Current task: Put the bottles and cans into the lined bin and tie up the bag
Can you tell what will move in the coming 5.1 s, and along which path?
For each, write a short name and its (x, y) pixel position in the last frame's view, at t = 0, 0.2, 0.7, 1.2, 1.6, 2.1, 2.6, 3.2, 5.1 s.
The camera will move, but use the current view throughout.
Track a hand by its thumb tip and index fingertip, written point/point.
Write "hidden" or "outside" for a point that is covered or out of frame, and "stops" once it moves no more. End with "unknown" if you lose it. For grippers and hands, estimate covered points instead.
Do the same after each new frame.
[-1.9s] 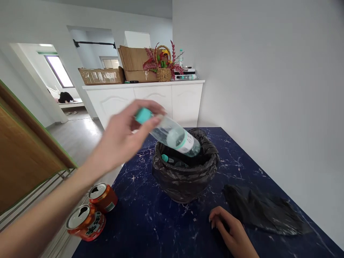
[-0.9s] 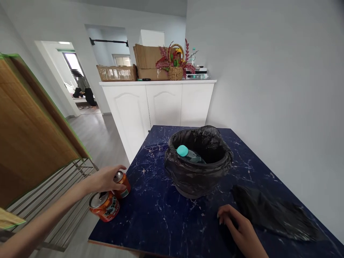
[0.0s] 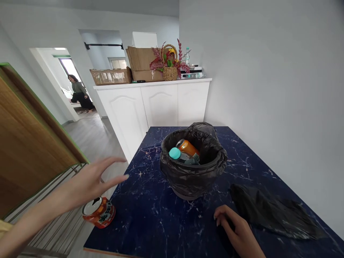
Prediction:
orange soda can with printed label: (99, 212) (101, 213) (177, 132) (198, 157) (198, 157) (198, 157) (198, 157) hidden hidden
filled black trash bag: (193, 163) (193, 163) (193, 163) (193, 163) (191, 173) (191, 177) (198, 158) (193, 139) outside
left hand: (125, 179)/(127, 162) (107, 214)/(114, 191) (174, 130)/(165, 110) (167, 138)/(165, 136) (168, 152)/(162, 144) (159, 153)/(160, 166) (158, 134)/(152, 133) (155, 108)/(147, 108) (111, 172)/(94, 166)
right hand: (218, 213)/(214, 220) (218, 213)/(215, 220) (219, 210)/(214, 217) (220, 202)/(214, 207) (229, 168)/(218, 166) (226, 168)/(221, 164) (237, 144)/(239, 134) (239, 110)/(254, 107) outside

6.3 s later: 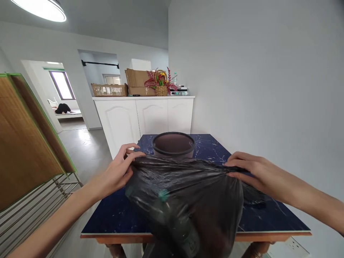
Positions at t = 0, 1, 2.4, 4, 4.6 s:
filled black trash bag: (185, 203) (179, 200) (178, 217) (162, 208) (163, 205)
left hand: (131, 166)/(145, 156) (137, 160)/(128, 163) (171, 186)/(161, 151) unknown
right hand: (228, 171)/(224, 169) (222, 150)/(224, 168) (164, 170)/(156, 175) (187, 170)/(183, 167) (171, 163)/(169, 162)

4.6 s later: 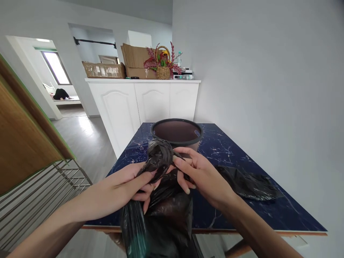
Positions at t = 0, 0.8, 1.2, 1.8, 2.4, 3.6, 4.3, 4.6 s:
filled black trash bag: (160, 211) (159, 234) (159, 239) (156, 241) (150, 247) (156, 256) outside (257, 228)
left hand: (165, 171)/(160, 186) (155, 182)/(153, 197) (158, 181)/(153, 195) (162, 187)/(157, 195) (143, 181)/(148, 197) (124, 162)/(129, 168) (149, 158)/(157, 169) (123, 155)/(138, 157)
right hand: (172, 155)/(169, 153) (163, 176)/(163, 186) (157, 171)/(170, 181) (162, 156)/(172, 180) (167, 177)/(152, 175) (192, 203)/(184, 219) (162, 210)/(156, 219) (254, 179)/(239, 172)

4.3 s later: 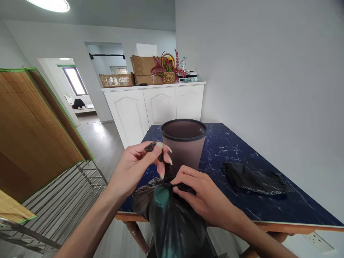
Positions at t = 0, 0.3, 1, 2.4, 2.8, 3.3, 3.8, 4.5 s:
filled black trash bag: (172, 217) (250, 199) (238, 140) (238, 144) stops
empty black trash bag: (255, 178) (255, 178) (255, 178) (254, 177) (212, 191) (180, 205) (168, 186) (163, 173)
left hand: (162, 144)/(169, 155) (140, 148)/(152, 150) (146, 164)/(149, 171) (150, 170)/(149, 176) (156, 179)/(157, 181) (176, 193)/(175, 195) (149, 175)/(145, 188) (126, 170)/(122, 183)
right hand: (173, 187)/(169, 194) (249, 162)/(239, 159) (230, 131)/(231, 133) (241, 184)/(235, 175) (226, 186)/(217, 180) (209, 179)/(205, 172) (195, 185)/(197, 175) (205, 170)/(205, 165)

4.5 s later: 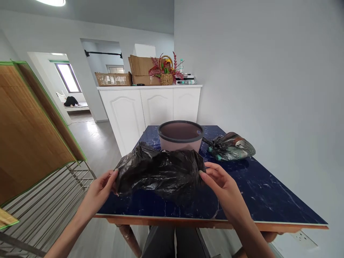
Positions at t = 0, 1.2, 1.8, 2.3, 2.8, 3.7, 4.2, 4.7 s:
empty black trash bag: (160, 174) (163, 191) (159, 179) (150, 207) (161, 147) (177, 130) (178, 130) (176, 133)
left hand: (122, 172)/(117, 185) (109, 170)/(116, 158) (109, 153)/(111, 138) (117, 152)/(134, 138) unknown
right hand: (202, 171)/(202, 166) (225, 175)/(224, 167) (232, 192)/(233, 177) (145, 172)/(137, 166) (171, 109)/(168, 103) (173, 141)/(170, 142) (181, 111)/(175, 113) (201, 134)/(196, 120)

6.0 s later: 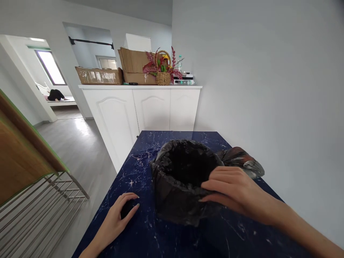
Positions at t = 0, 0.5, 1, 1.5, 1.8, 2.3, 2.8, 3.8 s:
filled black trash bag: (241, 162) (241, 162) (241, 162) (241, 162) (237, 162) (201, 163) (185, 163) (175, 165)
empty black trash bag: (185, 179) (243, 186) (310, 193) stops
mauve waste bin with black rim: (185, 186) (243, 197) (297, 207) stops
left hand: (137, 205)/(139, 197) (137, 204)/(138, 200) (138, 203)/(138, 199) (143, 199)/(143, 196) (149, 190)/(148, 189) (159, 189)/(160, 187) (170, 179)/(174, 171) (166, 177)/(169, 173)

